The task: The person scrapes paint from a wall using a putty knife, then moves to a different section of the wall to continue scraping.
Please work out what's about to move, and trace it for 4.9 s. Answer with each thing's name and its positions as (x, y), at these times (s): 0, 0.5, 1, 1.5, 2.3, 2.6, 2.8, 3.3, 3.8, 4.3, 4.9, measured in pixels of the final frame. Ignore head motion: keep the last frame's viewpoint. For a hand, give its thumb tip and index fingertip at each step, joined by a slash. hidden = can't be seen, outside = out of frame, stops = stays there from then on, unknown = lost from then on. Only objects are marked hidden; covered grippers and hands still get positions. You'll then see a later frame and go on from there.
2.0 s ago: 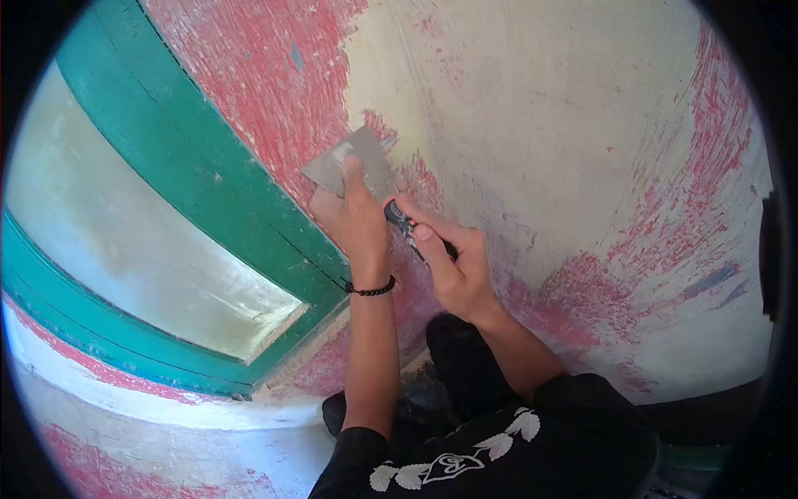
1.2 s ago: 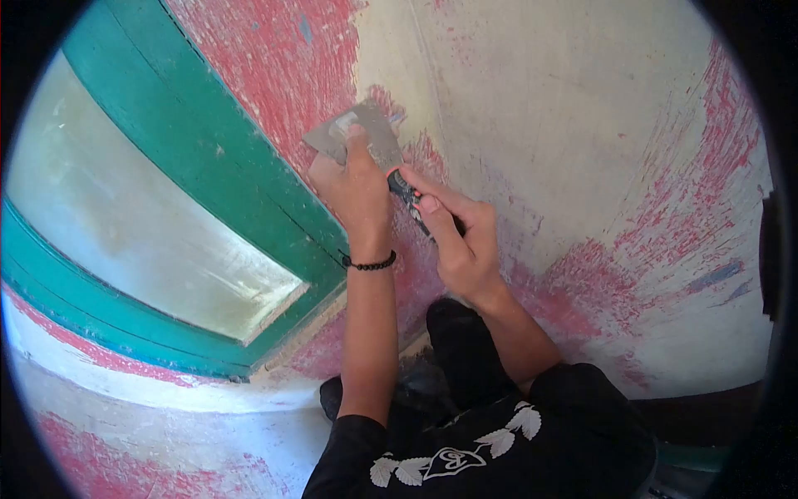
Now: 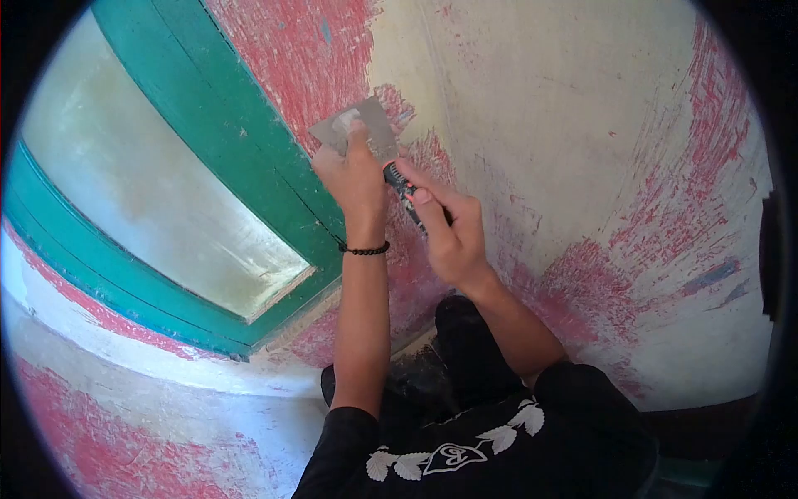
putty knife with black and orange handle: (384, 156) (385, 133) (388, 139) (400, 162) (406, 167) (409, 130) (412, 174) (418, 199) (415, 200) (419, 188) (419, 192)
left hand: (358, 119)/(365, 118) (357, 101)/(366, 100) (360, 105)/(377, 105) (374, 124)/(388, 124) (382, 141)/(394, 145) (383, 96)/(390, 101) (393, 142)/(401, 147) (394, 168)/(405, 174) (391, 167)/(399, 171) (394, 156)/(400, 160) (398, 159)/(405, 160)
right hand: (422, 187)/(406, 162) (421, 171)/(404, 146) (429, 173)/(412, 152) (441, 189)/(421, 169) (429, 213)/(429, 171) (418, 179)/(425, 136) (422, 225)/(431, 175) (436, 249)/(436, 201) (436, 245)/(433, 198) (438, 241)/(434, 189) (448, 245)/(439, 192)

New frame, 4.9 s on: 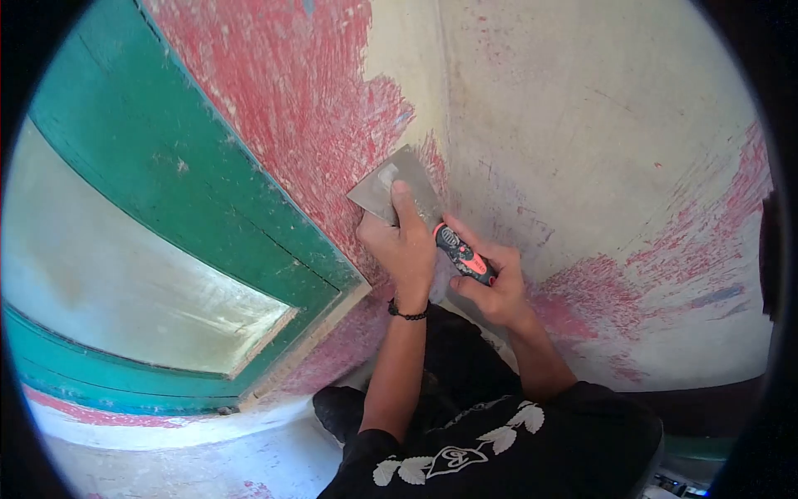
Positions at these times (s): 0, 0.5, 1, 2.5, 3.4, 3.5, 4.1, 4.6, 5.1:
putty knife with black and orange handle: (428, 218) (435, 213) (433, 216) (425, 231) (436, 205) (434, 223) (437, 216) (435, 215) (429, 241)
left hand: (400, 177)/(404, 175) (403, 172)/(408, 172) (404, 181)/(409, 173) (393, 188)/(395, 185) (409, 173)/(412, 179) (410, 179)/(411, 182) (412, 173)/(415, 181) (409, 170)/(409, 173) (406, 207)/(405, 205)

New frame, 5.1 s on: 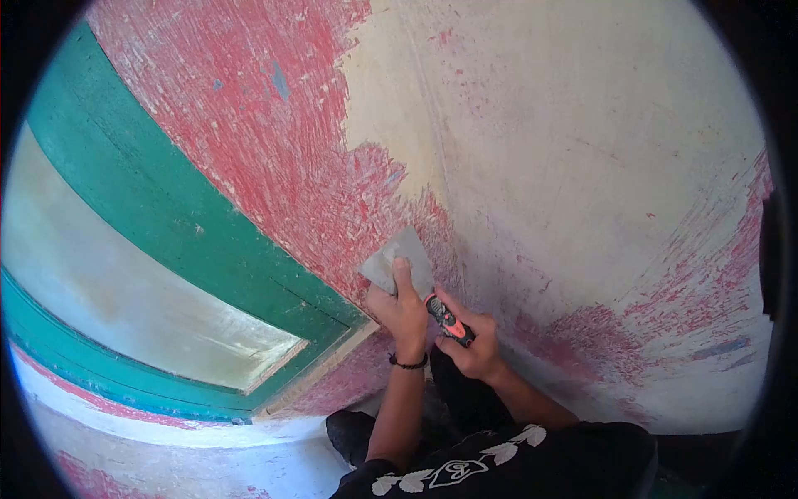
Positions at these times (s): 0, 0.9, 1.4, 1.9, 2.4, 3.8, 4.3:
putty knife with black and orange handle: (423, 291) (483, 324) (450, 310) (469, 302) (458, 305) (435, 261) (436, 261)
left hand: (401, 258)/(404, 255) (462, 327)/(474, 319) (415, 360)/(420, 360) (411, 362)/(418, 377) (438, 371)/(432, 352) (445, 269)/(451, 255) (447, 268)/(449, 256)
right hand: (446, 332)/(444, 283) (492, 355)/(495, 326) (457, 339)/(463, 313) (471, 338)/(483, 308) (468, 337)/(474, 311) (453, 303)/(458, 273) (455, 303)/(459, 275)

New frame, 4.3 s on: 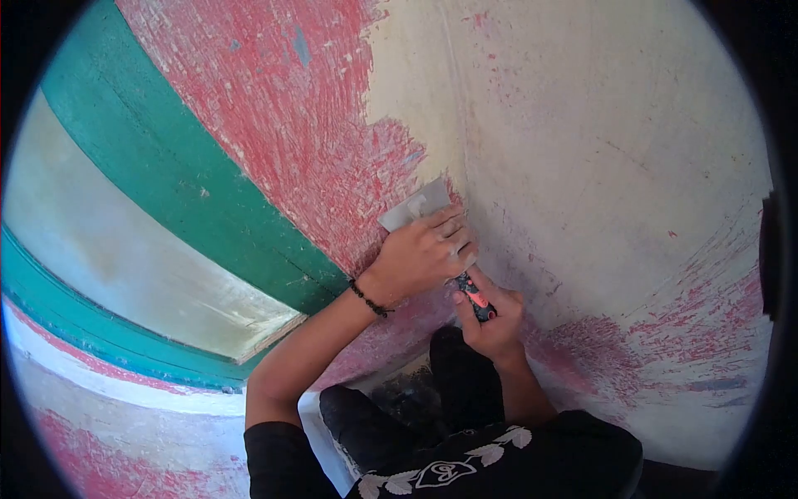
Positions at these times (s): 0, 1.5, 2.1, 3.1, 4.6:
putty knife with black and orange handle: (446, 249) (450, 255) (446, 266) (452, 223) (450, 202)
left hand: (457, 258)/(461, 246) (456, 267)/(463, 250) (448, 279)/(456, 261) (463, 253)/(470, 228) (456, 225)/(467, 202)
right hand: (461, 295)/(469, 266) (469, 298)/(478, 266) (462, 308)/(472, 279) (470, 275)/(477, 244) (473, 256)/(480, 218)

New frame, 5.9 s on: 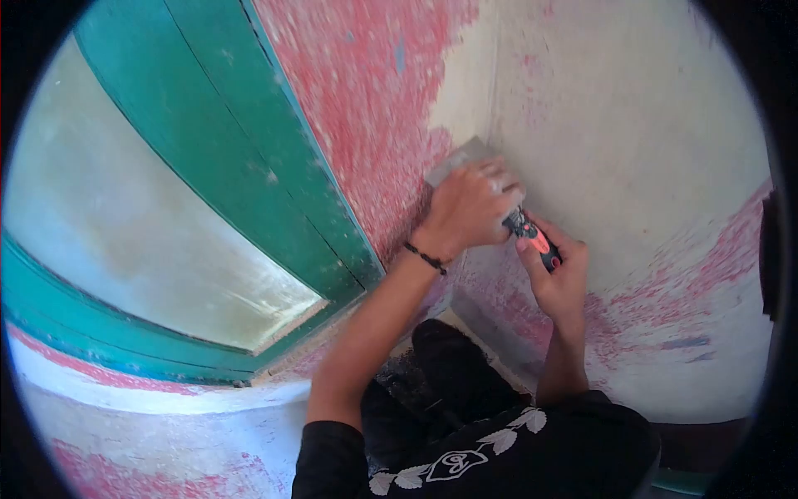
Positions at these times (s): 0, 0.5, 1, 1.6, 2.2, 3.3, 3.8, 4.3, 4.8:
putty knife with black and orange handle: (499, 203) (510, 181) (552, 116) (394, 148) (412, 175) (429, 165) (419, 174) (452, 142) (436, 150)
left hand: (505, 216)/(506, 200) (520, 195)/(520, 179) (593, 135)/(529, 63) (419, 163)/(414, 185) (426, 180)/(425, 211) (440, 164)/(435, 205) (430, 166)/(423, 199) (466, 151)/(455, 188) (453, 151)/(450, 193)
right hand: (522, 243)/(527, 213) (535, 218)/(537, 181) (572, 212)/(579, 203) (372, 184)/(409, 168) (422, 195)/(439, 159) (440, 167)/(426, 162) (422, 181)/(425, 175) (476, 135)/(453, 138) (454, 158)/(435, 158)

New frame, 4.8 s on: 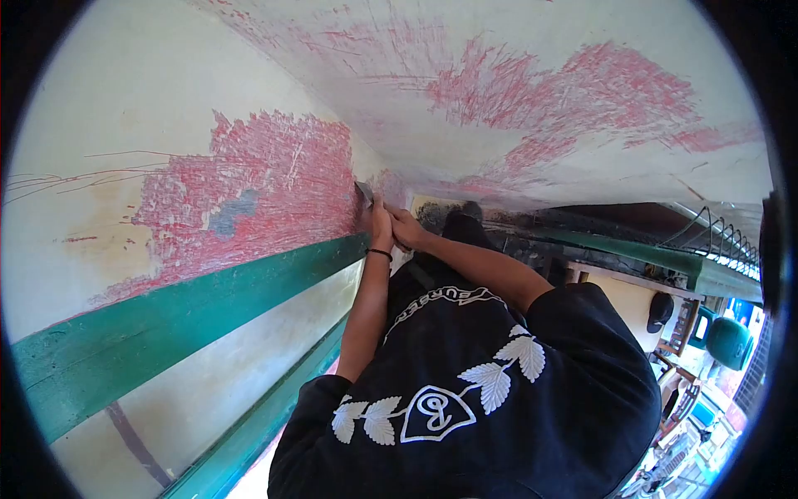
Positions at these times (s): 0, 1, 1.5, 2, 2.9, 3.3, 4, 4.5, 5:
putty knife with black and orange handle: (373, 202) (368, 209) (370, 208) (370, 207) (369, 206) (375, 187) (370, 205) (370, 185) (381, 205)
left hand: (377, 195)/(385, 205) (373, 206)/(377, 210) (375, 203)/(380, 208) (373, 201)/(375, 205) (376, 197)/(375, 197) (386, 180)/(385, 186) (378, 203)/(376, 209) (380, 186)/(382, 196) (388, 201)/(393, 206)
right hand: (385, 213)/(376, 208) (381, 220)/(371, 214) (385, 218)/(374, 215) (384, 220)/(374, 215) (385, 219)/(376, 216) (388, 197)/(381, 193) (382, 212)/(373, 224) (383, 196)/(374, 206) (392, 210)/(389, 210)

